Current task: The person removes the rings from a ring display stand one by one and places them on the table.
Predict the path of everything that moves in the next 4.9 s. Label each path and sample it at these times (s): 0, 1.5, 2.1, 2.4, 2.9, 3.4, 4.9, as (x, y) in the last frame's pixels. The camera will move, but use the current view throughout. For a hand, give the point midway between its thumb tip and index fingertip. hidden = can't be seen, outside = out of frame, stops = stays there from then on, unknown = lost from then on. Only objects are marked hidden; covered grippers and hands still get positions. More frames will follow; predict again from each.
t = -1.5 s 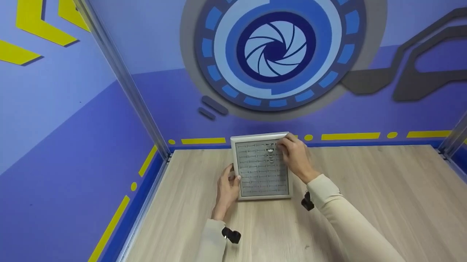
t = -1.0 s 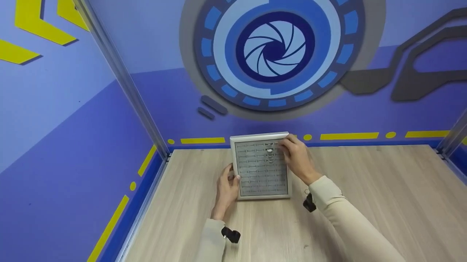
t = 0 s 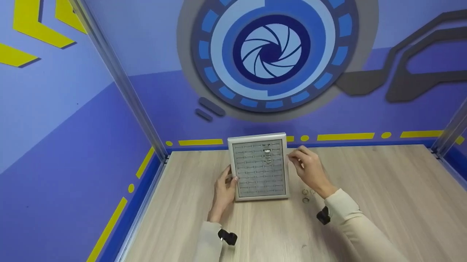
thin metal ring: (288, 156) (308, 181) (311, 192) (312, 195) (313, 201) (314, 201) hidden
right hand: (292, 160) (312, 188) (315, 198) (316, 202) (317, 206) (316, 203) (272, 166)

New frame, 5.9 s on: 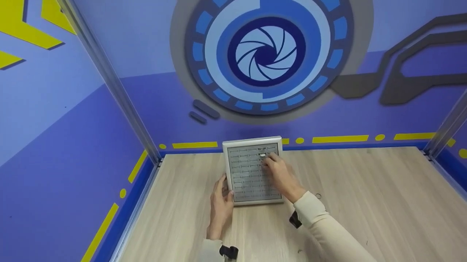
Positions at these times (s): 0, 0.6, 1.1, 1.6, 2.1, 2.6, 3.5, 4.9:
slim silver ring: (264, 164) (277, 170) (298, 181) (313, 191) (318, 202) (319, 205) hidden hidden
right hand: (266, 167) (280, 174) (303, 188) (317, 198) (321, 206) (321, 209) (319, 197) (270, 165)

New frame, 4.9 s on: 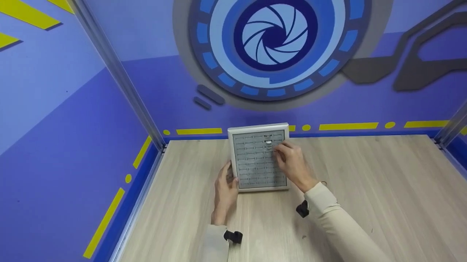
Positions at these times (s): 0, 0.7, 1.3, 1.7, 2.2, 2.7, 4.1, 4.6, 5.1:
silver ring with stone: (269, 148) (268, 146) (269, 147) (268, 147) (269, 148) (271, 152) (290, 172) (297, 180) (304, 189)
right hand: (276, 153) (271, 151) (271, 151) (272, 151) (272, 152) (276, 156) (294, 177) (301, 186) (308, 195)

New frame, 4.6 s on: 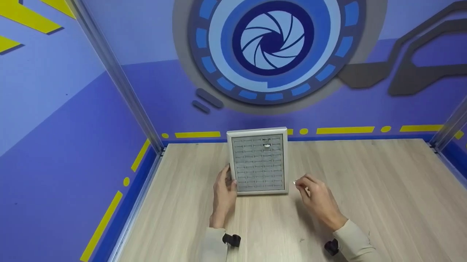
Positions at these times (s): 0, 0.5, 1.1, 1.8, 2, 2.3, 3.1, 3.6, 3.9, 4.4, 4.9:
silver ring with stone: (295, 183) (301, 192) (305, 201) stops
right hand: (299, 189) (306, 198) (309, 206) (309, 208) (309, 207) (308, 208) (302, 188) (284, 164) (276, 153) (268, 149) (268, 148)

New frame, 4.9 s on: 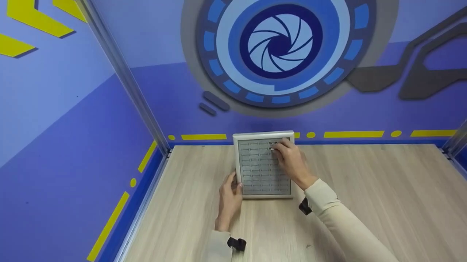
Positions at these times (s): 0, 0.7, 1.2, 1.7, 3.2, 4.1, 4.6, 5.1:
wide shiny ring: (272, 148) (273, 149) (273, 150) (274, 150) (295, 167) (315, 193) (320, 206) (322, 209)
right hand: (274, 151) (276, 152) (276, 153) (276, 153) (297, 174) (319, 200) (323, 212) (325, 213)

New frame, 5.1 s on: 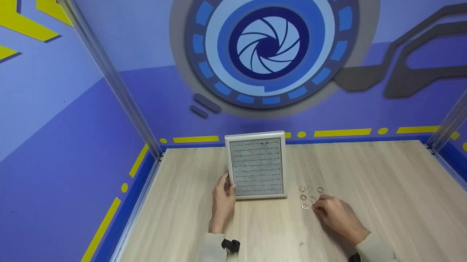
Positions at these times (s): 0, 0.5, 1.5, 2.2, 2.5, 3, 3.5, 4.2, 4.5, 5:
right hand: (317, 211) (317, 211) (312, 189) (287, 163) (281, 157) (273, 149) (268, 147) stops

